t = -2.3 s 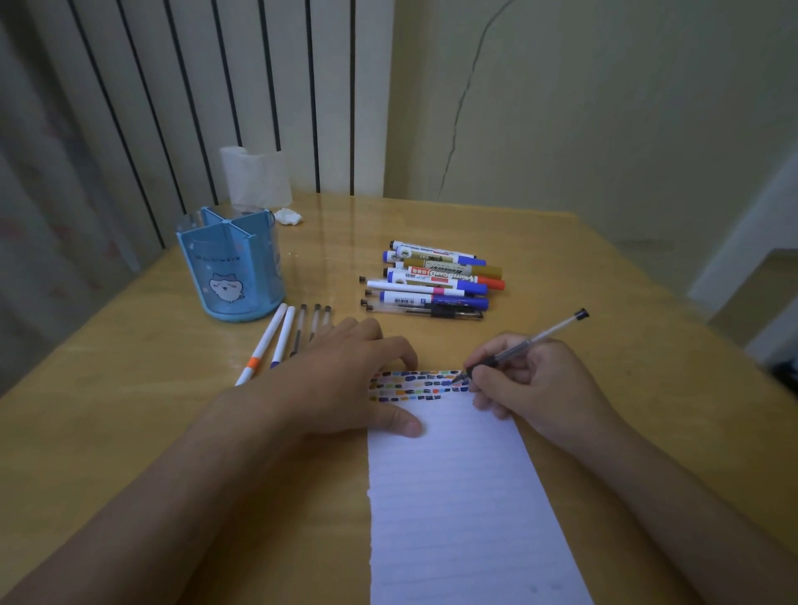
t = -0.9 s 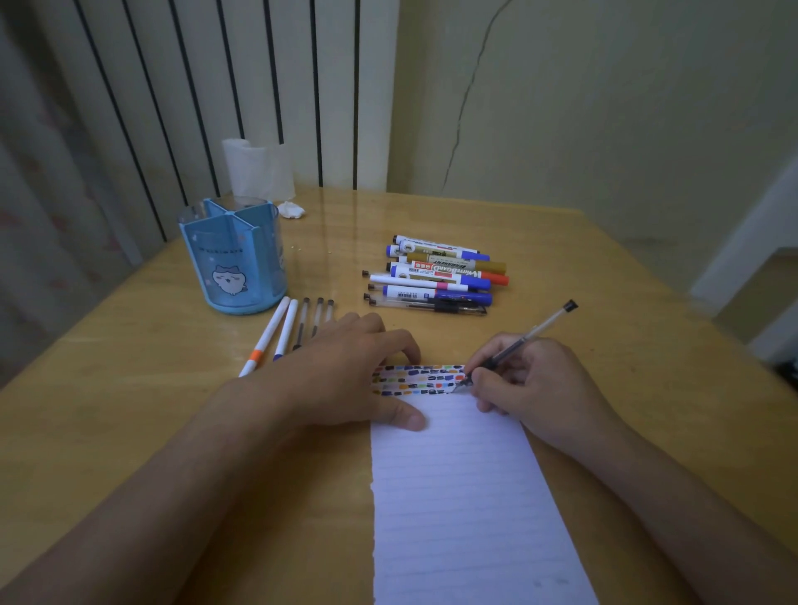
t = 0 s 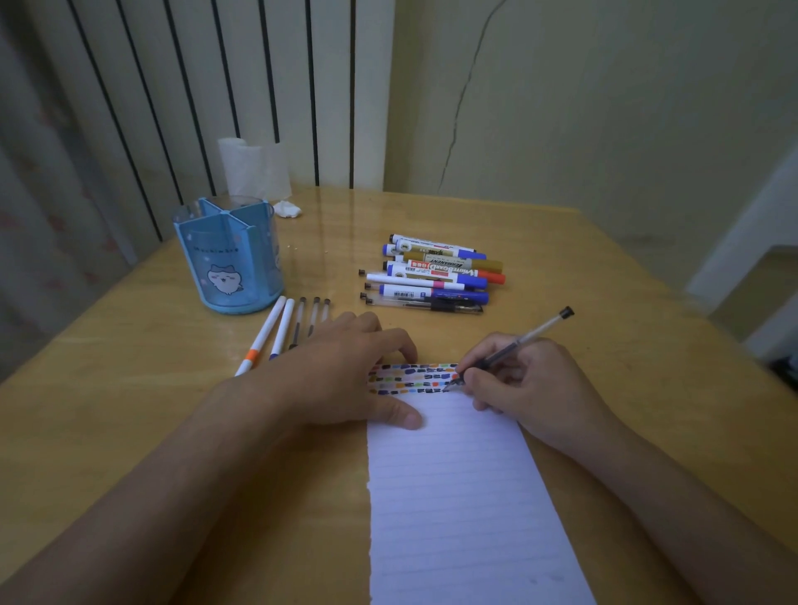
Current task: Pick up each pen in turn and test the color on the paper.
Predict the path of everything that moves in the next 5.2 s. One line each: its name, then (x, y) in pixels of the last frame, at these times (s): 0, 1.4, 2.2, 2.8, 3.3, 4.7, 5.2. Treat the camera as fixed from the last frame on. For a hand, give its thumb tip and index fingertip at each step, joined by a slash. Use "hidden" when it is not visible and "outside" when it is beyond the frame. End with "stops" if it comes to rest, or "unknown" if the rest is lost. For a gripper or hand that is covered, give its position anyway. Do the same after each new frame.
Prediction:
clear gel pen with black grip: (511, 347) (510, 348) (514, 345) (544, 326) (512, 331) (432, 317) (282, 339)
left hand: (425, 415)/(426, 353) (425, 416)/(426, 353) (425, 416)/(426, 353) (387, 331)/(429, 267) (406, 350)/(421, 332) (418, 344)/(429, 313) (302, 323)/(293, 323)
right hand: (470, 372)/(463, 377) (469, 371)/(464, 377) (469, 372)/(465, 377) (495, 329)/(499, 329) (488, 328)/(484, 331) (478, 329)/(462, 342) (488, 338)/(473, 346)

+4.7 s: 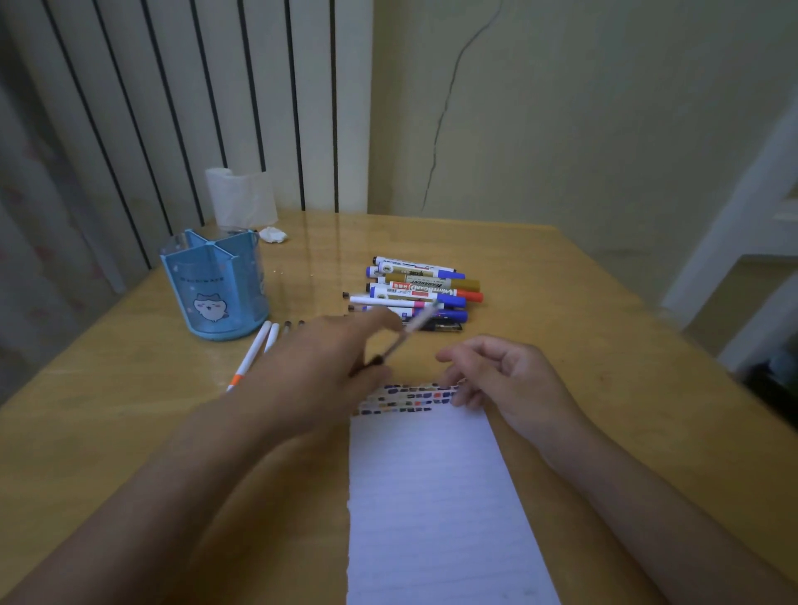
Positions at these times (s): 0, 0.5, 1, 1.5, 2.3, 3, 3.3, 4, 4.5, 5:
clear gel pen with black grip: (399, 342) (262, 366) (261, 388) hidden hidden (268, 364) stops
clear gel pen with black grip: (431, 328) (431, 328) (431, 328) (431, 328) (410, 352) (462, 347) (483, 357) (473, 378) (469, 389) (494, 368)
left hand: (395, 365)/(405, 335) (286, 348)/(276, 348) (302, 338)/(287, 343) (379, 351)/(379, 308) (379, 354)/(381, 350) (396, 361)/(410, 362) (420, 353)/(436, 338) (421, 377)/(427, 372) (443, 373)/(423, 389) (414, 439)/(414, 370)
right hand: (452, 348)/(438, 361) (464, 357)/(449, 365) (463, 357)/(447, 367) (464, 359)/(447, 367) (464, 358)/(447, 366) (456, 362)/(444, 321) (465, 345)/(468, 347) (456, 348)/(444, 381) (459, 356)/(441, 390) (471, 345)/(450, 363)

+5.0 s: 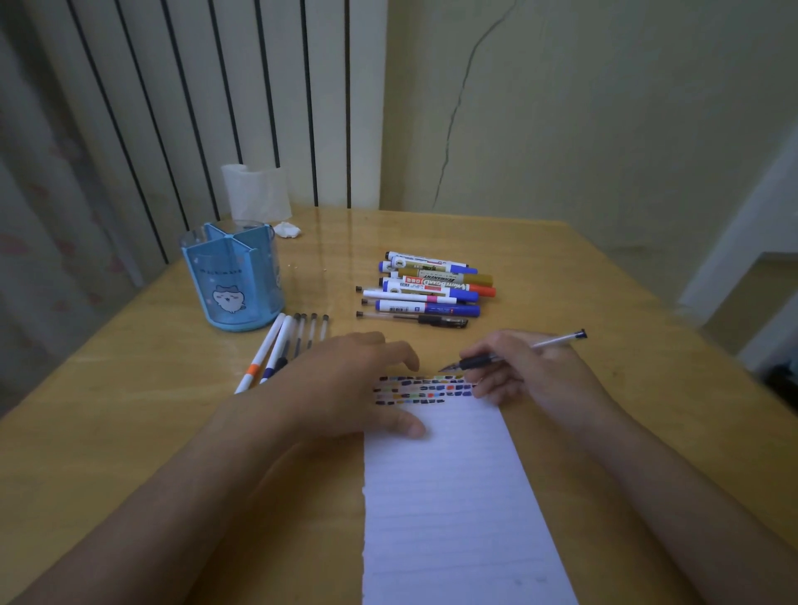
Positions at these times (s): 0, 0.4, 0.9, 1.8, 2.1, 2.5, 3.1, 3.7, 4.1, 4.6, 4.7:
right hand: (485, 337)/(463, 355) (464, 377)/(465, 378) (462, 378)/(463, 384) stops

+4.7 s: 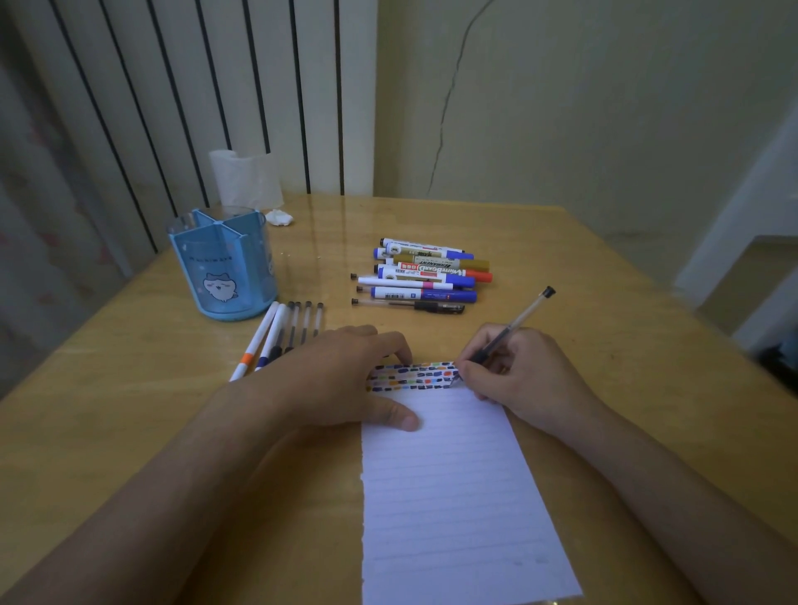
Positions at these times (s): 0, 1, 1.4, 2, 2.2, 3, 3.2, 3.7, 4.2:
clear gel pen with black grip: (504, 334) (519, 328) (509, 331) (489, 330) (476, 336) (417, 310) (305, 311) (283, 326) (260, 342)
left hand: (423, 419)/(422, 356) (408, 358)/(424, 326) (382, 333)/(408, 321) (395, 341)/(416, 329) (400, 342)/(423, 330) (399, 333)/(414, 306) (321, 310)/(321, 299) (320, 323)/(319, 310) (379, 321)/(385, 286)
right hand: (457, 364)/(459, 371) (466, 343)/(458, 342) (471, 335)/(472, 329) (477, 326)/(466, 328) (464, 339)/(452, 331) (467, 325)/(451, 329) (482, 318)/(458, 332) (475, 336)/(457, 332) (472, 339)/(456, 317)

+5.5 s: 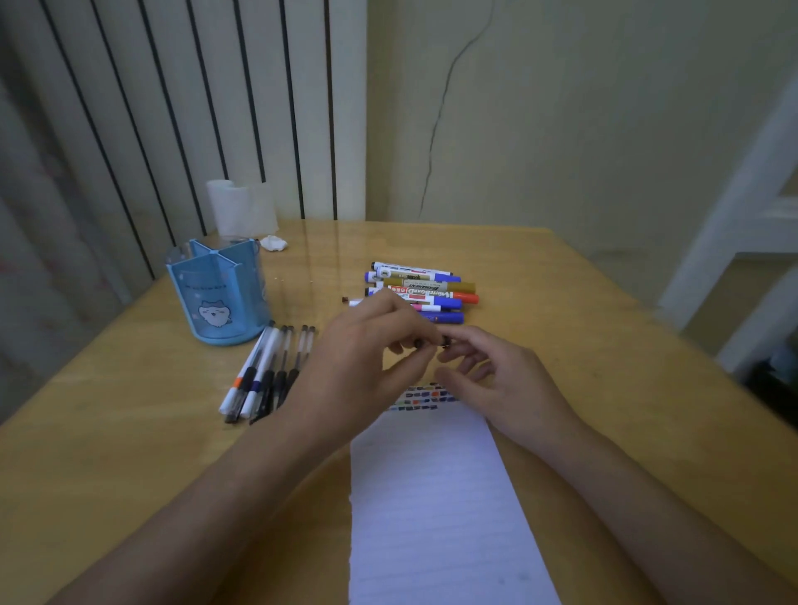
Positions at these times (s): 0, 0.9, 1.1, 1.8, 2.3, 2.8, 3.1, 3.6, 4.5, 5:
clear gel pen with black grip: (439, 342) (484, 355) (475, 364) (470, 368) (492, 348) (483, 356) stops
left hand: (431, 344)/(439, 335) (434, 363)/(428, 369) (428, 370)/(432, 373) (444, 370)/(429, 383) (428, 404)/(427, 353) (410, 431)/(407, 373) stops
right hand: (438, 372)/(430, 328) (465, 335)/(442, 357) (450, 345)/(443, 371) (449, 351)/(444, 389) (489, 327)/(460, 351) (452, 383)/(454, 387) stops

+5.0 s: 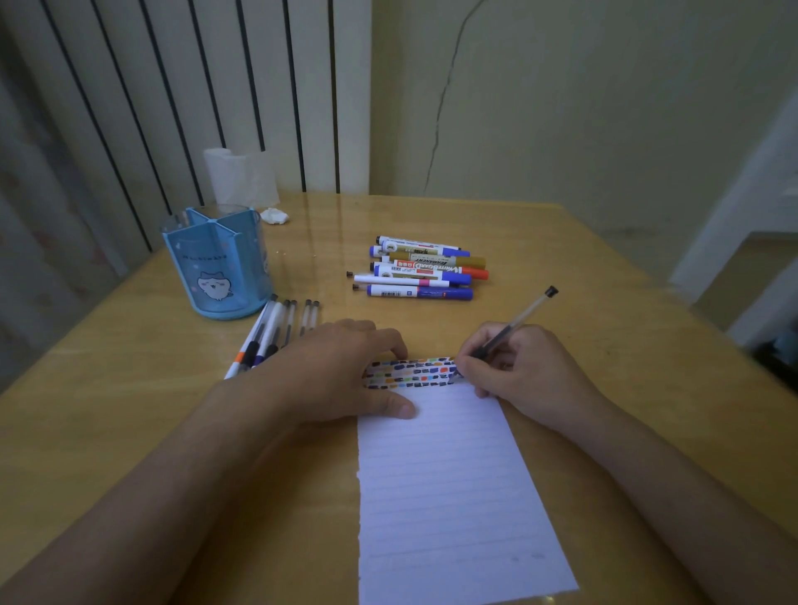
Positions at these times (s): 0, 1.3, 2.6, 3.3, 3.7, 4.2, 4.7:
clear gel pen with black grip: (505, 333) (504, 335) (503, 334) (515, 317) (506, 319) (486, 322) (476, 328)
left hand: (417, 408)/(413, 353) (418, 409)/(413, 353) (419, 408)/(414, 353) (388, 332)/(418, 297) (374, 328)/(422, 308) (391, 344)/(409, 332) (403, 363)/(411, 341)
right hand: (459, 361)/(461, 369) (460, 360)/(462, 370) (461, 364)/(462, 372) (464, 335)/(474, 335) (473, 325)/(476, 328) (477, 320)/(476, 321) (473, 323)/(462, 324)

